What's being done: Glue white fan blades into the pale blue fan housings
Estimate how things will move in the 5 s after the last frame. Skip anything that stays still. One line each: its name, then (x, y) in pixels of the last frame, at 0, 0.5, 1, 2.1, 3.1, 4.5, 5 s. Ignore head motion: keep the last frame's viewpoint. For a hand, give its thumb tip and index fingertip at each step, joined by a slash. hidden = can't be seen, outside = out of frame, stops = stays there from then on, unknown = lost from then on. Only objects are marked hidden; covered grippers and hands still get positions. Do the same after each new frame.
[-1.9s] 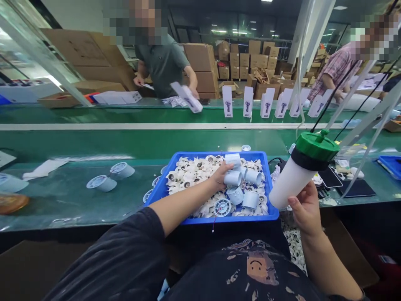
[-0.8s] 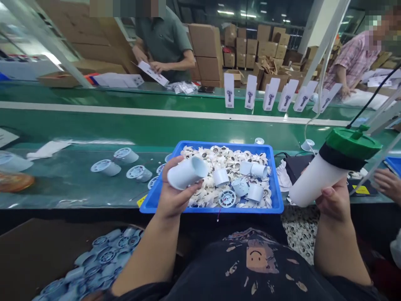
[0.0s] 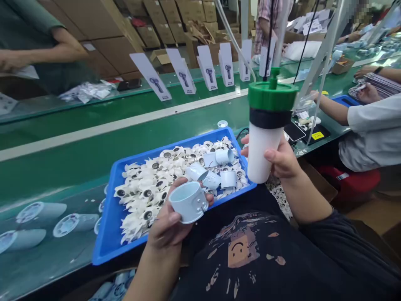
white glue dispenser with green cap: (267, 130) (237, 134) (220, 152) (240, 134) (240, 134) (240, 134) (253, 130)
pale blue fan housing: (188, 202) (236, 204) (236, 205) (103, 217) (182, 205) (162, 186) (164, 160)
white fan blade: hidden hidden hidden hidden (183, 194) (161, 187) hidden
left hand: (179, 208)/(192, 178) (251, 214)/(241, 190) (248, 209)/(239, 197) (83, 220)/(96, 202) (194, 212)/(181, 190) (177, 185)/(160, 167) (172, 138)/(162, 128)
right hand: (264, 151)/(254, 127) (243, 141)/(220, 139) (233, 152)/(214, 154) (190, 180)/(183, 179) (184, 198)/(180, 192) unknown

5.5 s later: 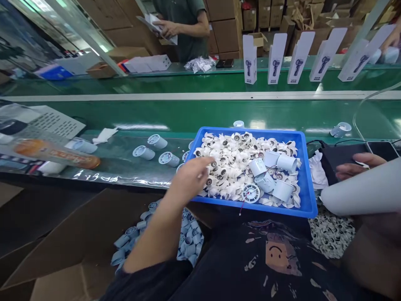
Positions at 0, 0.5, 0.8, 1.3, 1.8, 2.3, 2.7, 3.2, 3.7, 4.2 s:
white glue dispenser with green cap: (394, 170) (400, 168) (368, 137) (360, 146) (362, 137) (391, 154) stops
pale blue fan housing: hidden (253, 174) (277, 211) (280, 216) (282, 212) (213, 161) (224, 161) (242, 190) (247, 202) (247, 195)
white fan blade: hidden hidden hidden hidden hidden hidden hidden (254, 182) (250, 204) (248, 199)
left hand: (206, 168)/(216, 162) (253, 183)/(264, 164) (300, 227)/(289, 202) (303, 229)/(293, 211) (295, 230)/(294, 199) (226, 168)/(209, 153) (232, 168)/(224, 151) (247, 204)/(242, 179) (255, 208)/(254, 191) (258, 208)/(253, 180)

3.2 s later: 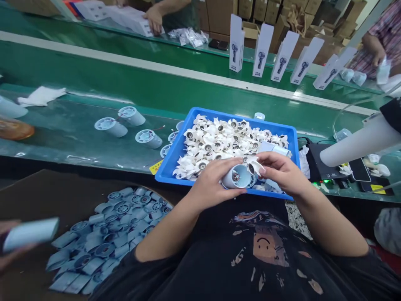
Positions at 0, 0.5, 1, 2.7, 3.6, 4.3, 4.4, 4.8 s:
white glue dispenser with green cap: (367, 140) (367, 140) (367, 140) (368, 177) outside outside outside (396, 175)
pale blue fan housing: (238, 176) (243, 187) (244, 181) (246, 114) stops
pale blue fan housing: (148, 138) (148, 138) (148, 138) (144, 124) (278, 215) (284, 219) (284, 219) (255, 187)
white fan blade: (255, 166) (249, 187) (248, 182) hidden hidden hidden hidden hidden
left hand: (245, 188)/(242, 164) (255, 191)/(256, 174) (256, 191)/(254, 165) (154, 127)/(143, 115) (287, 241)/(294, 207) (296, 243)/(296, 208) (296, 242)/(296, 208) (259, 204)/(260, 176)
right hand: (255, 169)/(249, 161) (248, 189)/(243, 185) (260, 210)/(255, 186) (356, 176)/outside unknown

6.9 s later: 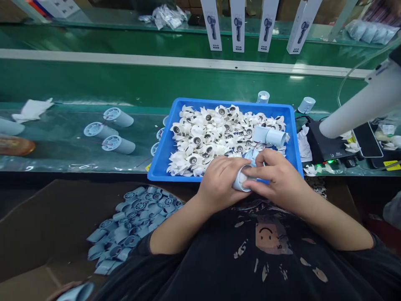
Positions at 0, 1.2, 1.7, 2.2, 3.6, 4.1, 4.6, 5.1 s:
white glue dispenser with green cap: (367, 102) (367, 102) (367, 102) (378, 147) outside (364, 142) stops
pale blue fan housing: (243, 178) (228, 98) stops
pale blue fan housing: (118, 145) (118, 145) (116, 140) (209, 166) (265, 192) (186, 148) (197, 141) (203, 143)
left hand: (252, 180)/(251, 165) (201, 95)/(200, 84) (130, 145)/(119, 134) (215, 183)/(212, 150) (279, 208)/(277, 170) (195, 147)/(183, 136) (205, 145)/(185, 131) (206, 153)/(190, 129)

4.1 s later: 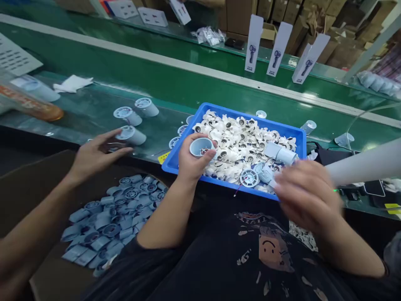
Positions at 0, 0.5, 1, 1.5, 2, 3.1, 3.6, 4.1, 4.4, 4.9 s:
white glue dispenser with green cap: (367, 165) (367, 165) (367, 165) (367, 165) (367, 165) (369, 170) (370, 182) (371, 196) (389, 178) (390, 175)
pale blue fan housing: (202, 149) (211, 145) (216, 147) (243, 175) (242, 176) hidden (252, 114) stops
pale blue fan housing: (132, 135) (132, 135) (132, 135) (132, 135) (132, 135) (132, 135) (144, 128) (138, 128) (256, 187) (277, 212)
white fan blade: hidden hidden (244, 146) (245, 182) (245, 180) hidden hidden hidden hidden hidden
left hand: (217, 151)/(205, 138) (221, 150)/(207, 134) (222, 157)/(213, 134) (249, 187)/(252, 168) (250, 185)/(251, 166) (257, 98)/(255, 90) (155, 127)/(146, 115) (155, 137)/(140, 115) (247, 198)/(253, 171) (294, 244)/(299, 206)
right hand: (256, 171)/(247, 162) (244, 155)/(245, 153) (245, 148)/(244, 145) (249, 184)/(242, 177) (252, 193)/(251, 192) (384, 196)/(387, 160) unknown

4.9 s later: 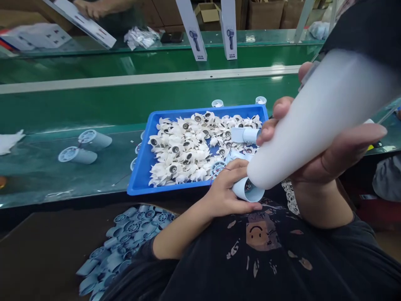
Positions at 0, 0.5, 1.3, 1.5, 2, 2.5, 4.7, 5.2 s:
white glue dispenser with green cap: (326, 113) (318, 116) (331, 134) (336, 131) (330, 71) stops
pale blue fan housing: (249, 189) (249, 188) (218, 178) (147, 155) (158, 155) (160, 157) hidden (199, 104)
left hand: (263, 212)/(264, 176) (265, 209)/(265, 172) (230, 192)/(225, 161) (160, 158)/(158, 142) (181, 158)/(170, 140) (187, 163)/(162, 143) unknown

